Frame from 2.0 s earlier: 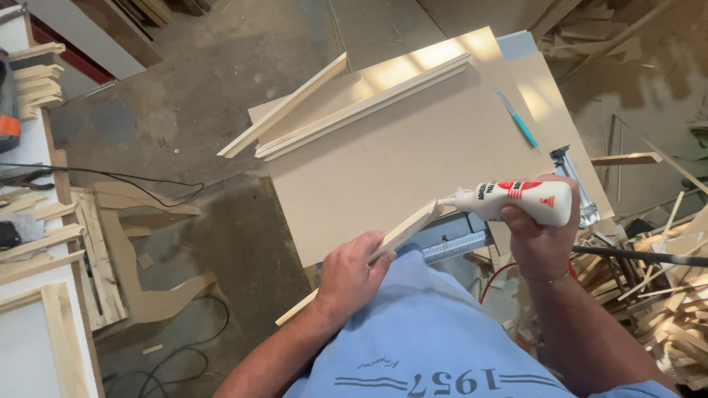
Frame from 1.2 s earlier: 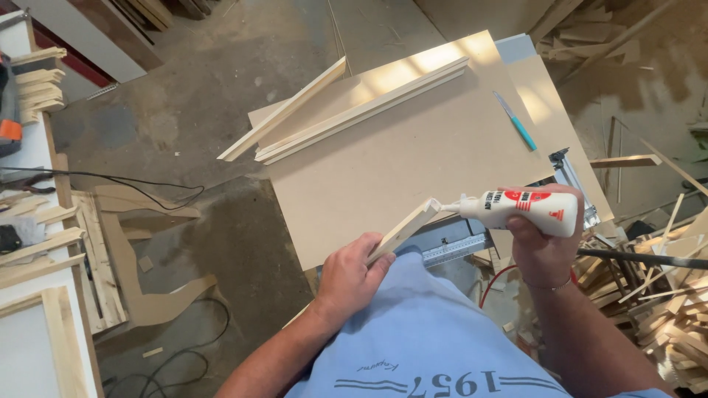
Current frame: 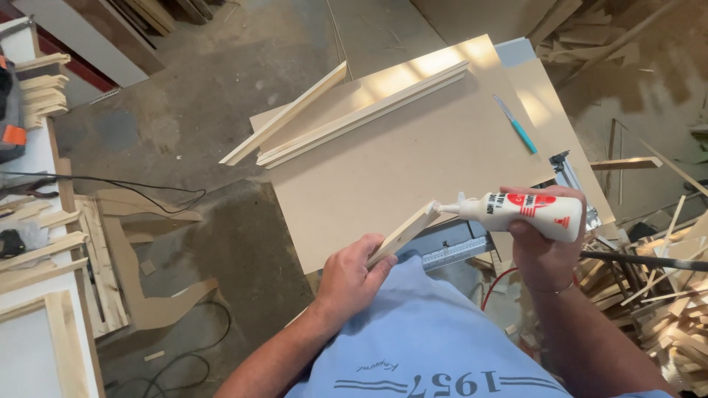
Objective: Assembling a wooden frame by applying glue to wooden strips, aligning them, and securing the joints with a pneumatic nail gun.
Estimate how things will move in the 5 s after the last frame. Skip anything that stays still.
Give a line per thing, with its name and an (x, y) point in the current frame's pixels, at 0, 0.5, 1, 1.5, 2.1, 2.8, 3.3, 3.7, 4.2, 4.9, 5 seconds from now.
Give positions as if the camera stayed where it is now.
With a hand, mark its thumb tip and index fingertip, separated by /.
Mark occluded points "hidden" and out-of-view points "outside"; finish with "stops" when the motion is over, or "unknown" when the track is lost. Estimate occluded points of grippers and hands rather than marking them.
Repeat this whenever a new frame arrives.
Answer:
white glue bottle with red label: (523, 212) (516, 223) (528, 209) (526, 217) (529, 213) (467, 203) (500, 237) (471, 246) (471, 243) (474, 249) (476, 249)
short mitered wooden strip: (374, 256) (376, 259) (379, 261) (378, 259) (241, 205) (340, 216) (296, 214) (293, 205) stops
left hand: (391, 259)/(383, 250) (396, 260)/(388, 252) (399, 262)/(390, 252) (397, 260)/(388, 252) (225, 173)/(236, 176) (325, 196)/(339, 203) (326, 204)/(341, 212) (333, 199)/(340, 207) stops
right hand: (514, 224)/(542, 196) (512, 238)/(534, 204) (521, 221)/(549, 193) (517, 230)/(546, 201) (525, 219)/(549, 193) (461, 215)/(490, 190) (486, 250)/(517, 218) (453, 261)/(488, 225) stops

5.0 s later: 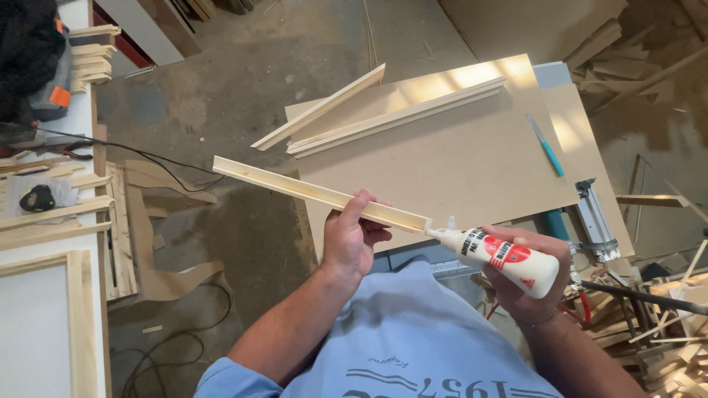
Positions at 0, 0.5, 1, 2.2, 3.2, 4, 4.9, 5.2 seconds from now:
white glue bottle with red label: (501, 258) (513, 241) (507, 236) (512, 230) (513, 230) (527, 237) (564, 231) (575, 197)
short mitered wooden strip: (321, 196) (308, 216) (307, 218) (309, 217) (309, 214) (317, 218) (304, 157) (355, 165)
left hand: (363, 194)/(368, 202) (351, 195)/(368, 196) (350, 198)/(367, 198) (351, 197)/(368, 199) (351, 196)/(368, 197) (357, 201)/(375, 203) (361, 201)/(365, 207) (347, 211)/(343, 226)
right hand: (478, 267)/(520, 238) (502, 255)/(534, 230) (499, 249)/(534, 228) (500, 241)/(537, 222) (503, 242)/(537, 222) (509, 243)/(545, 224) (591, 211)/(563, 211) (544, 207)/(574, 191)

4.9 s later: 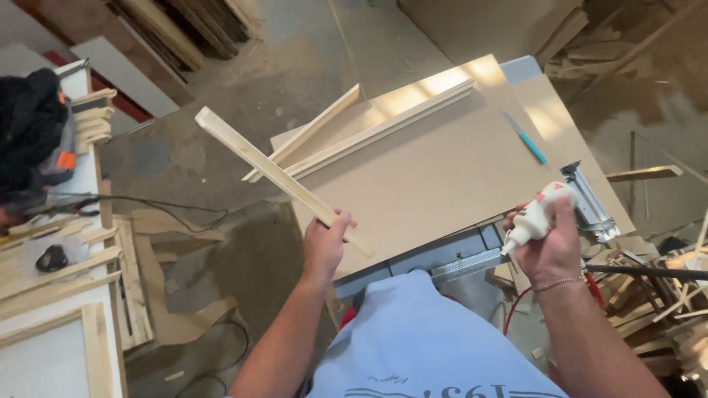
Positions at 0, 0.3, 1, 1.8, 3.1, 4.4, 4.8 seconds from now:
white glue bottle with red label: (538, 216) (544, 184) (583, 117) (547, 97) (545, 112) stops
short mitered wooden strip: (285, 182) (338, 181) (363, 231) (383, 240) (429, 131) (427, 139) (427, 139)
long mitered wooden strip: (382, 132) (382, 132) (382, 132) (382, 132) (382, 132) (387, 137) (398, 137)
long mitered wooden strip: (377, 125) (377, 125) (377, 125) (377, 125) (377, 125) (385, 129) (394, 127)
left hand: (345, 216)/(351, 222) (334, 228)/(333, 242) (358, 262)/(337, 262) (363, 272)/(354, 270) (403, 156)/(403, 152) (366, 157)/(354, 149) (355, 152)/(352, 152)
right hand: (564, 193)/(539, 196) (524, 195)/(551, 176) (564, 130)/(556, 131) (543, 118)/(528, 114) (452, 225)/(456, 225) (412, 247)/(415, 249) (426, 230)/(442, 201)

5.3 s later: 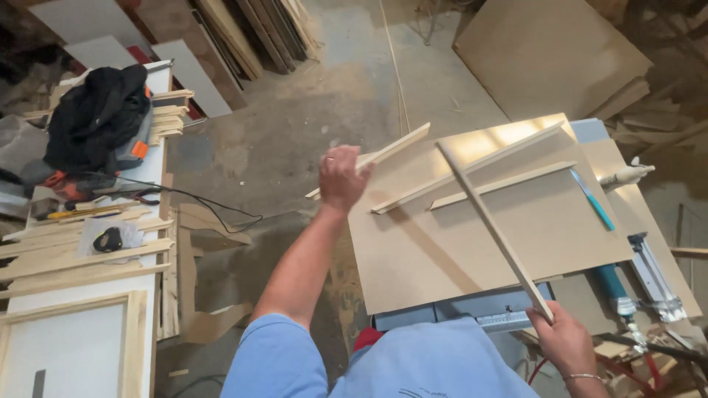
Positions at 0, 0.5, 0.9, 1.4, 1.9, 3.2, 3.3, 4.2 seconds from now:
short mitered wooden strip: (374, 159) (367, 153) (313, 170) (292, 248) (301, 237) (489, 249) (520, 254) (507, 250)
long mitered wooden strip: (496, 233) (608, 255) (429, 228) (365, 233) (370, 231) (379, 224) (379, 224) (370, 220)
left hand: (373, 163)/(358, 152) (354, 168)/(350, 170) (323, 199)/(323, 198) (306, 262)/(303, 268) (314, 248)/(308, 254) (466, 258)/(475, 244) (453, 284)/(458, 272) (419, 301)/(417, 295)
right hand: (532, 308)/(532, 313) (569, 318)/(567, 312) (468, 288)/(470, 275) (406, 276)/(405, 259) (426, 306)/(434, 297) (511, 309)/(519, 306) (525, 307)/(533, 301) (478, 285)/(502, 263)

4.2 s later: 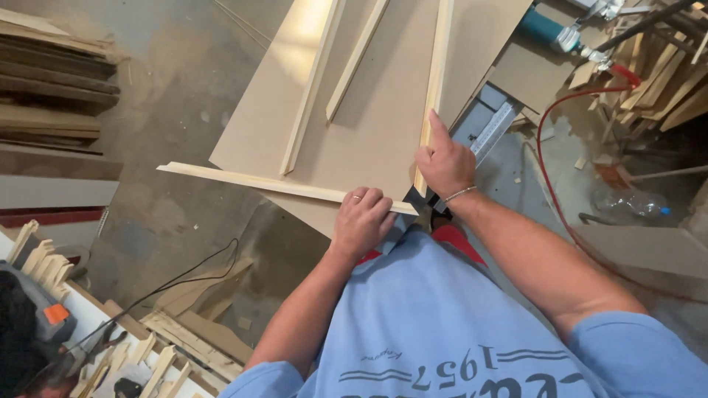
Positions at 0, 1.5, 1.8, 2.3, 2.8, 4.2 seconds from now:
short mitered wooden strip: (435, 83) (427, 115) (426, 115) (422, 118) (421, 122) (421, 129)
long mitered wooden strip: (288, 187) (295, 178) (295, 177) (296, 175) (300, 173) (293, 172)
left hand: (393, 212)/(387, 209) (395, 193)/(394, 191) (394, 193)/(394, 191) (393, 192)/(393, 191) (404, 192)/(401, 189) (407, 195)/(410, 181)
right hand: (430, 150)/(433, 110) (416, 182)/(421, 176) (417, 184)/(423, 178) (415, 185)/(421, 176) (415, 185)/(420, 175) (417, 183)/(423, 181)

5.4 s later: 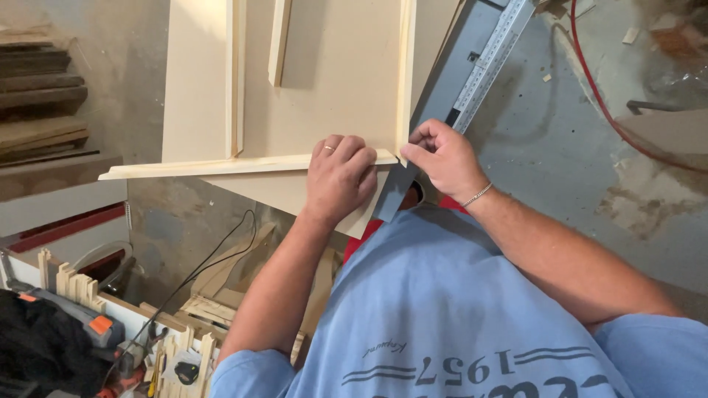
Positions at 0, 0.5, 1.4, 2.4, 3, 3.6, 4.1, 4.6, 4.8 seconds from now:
short mitered wooden strip: (405, 66) (403, 70) (399, 70) (401, 72) (400, 70) (400, 66) (400, 59) (401, 57) (400, 50)
long mitered wooden strip: (250, 166) (255, 168) (254, 165) (254, 164) (251, 163) (255, 162) (273, 162) (269, 161) (261, 161)
left hand: (372, 166)/(369, 163) (382, 167)/(379, 166) (387, 165)/(382, 163) (391, 168)/(399, 134) (393, 168)/(403, 129) (401, 172)/(408, 132) stops
right hand: (404, 144)/(411, 141) (406, 143)/(411, 137) (405, 145)/(409, 139) (406, 148)/(411, 145) (403, 168)/(421, 169) (403, 171)/(407, 160) (414, 212)/(405, 167) (405, 168)/(410, 159) (404, 170)/(406, 165)

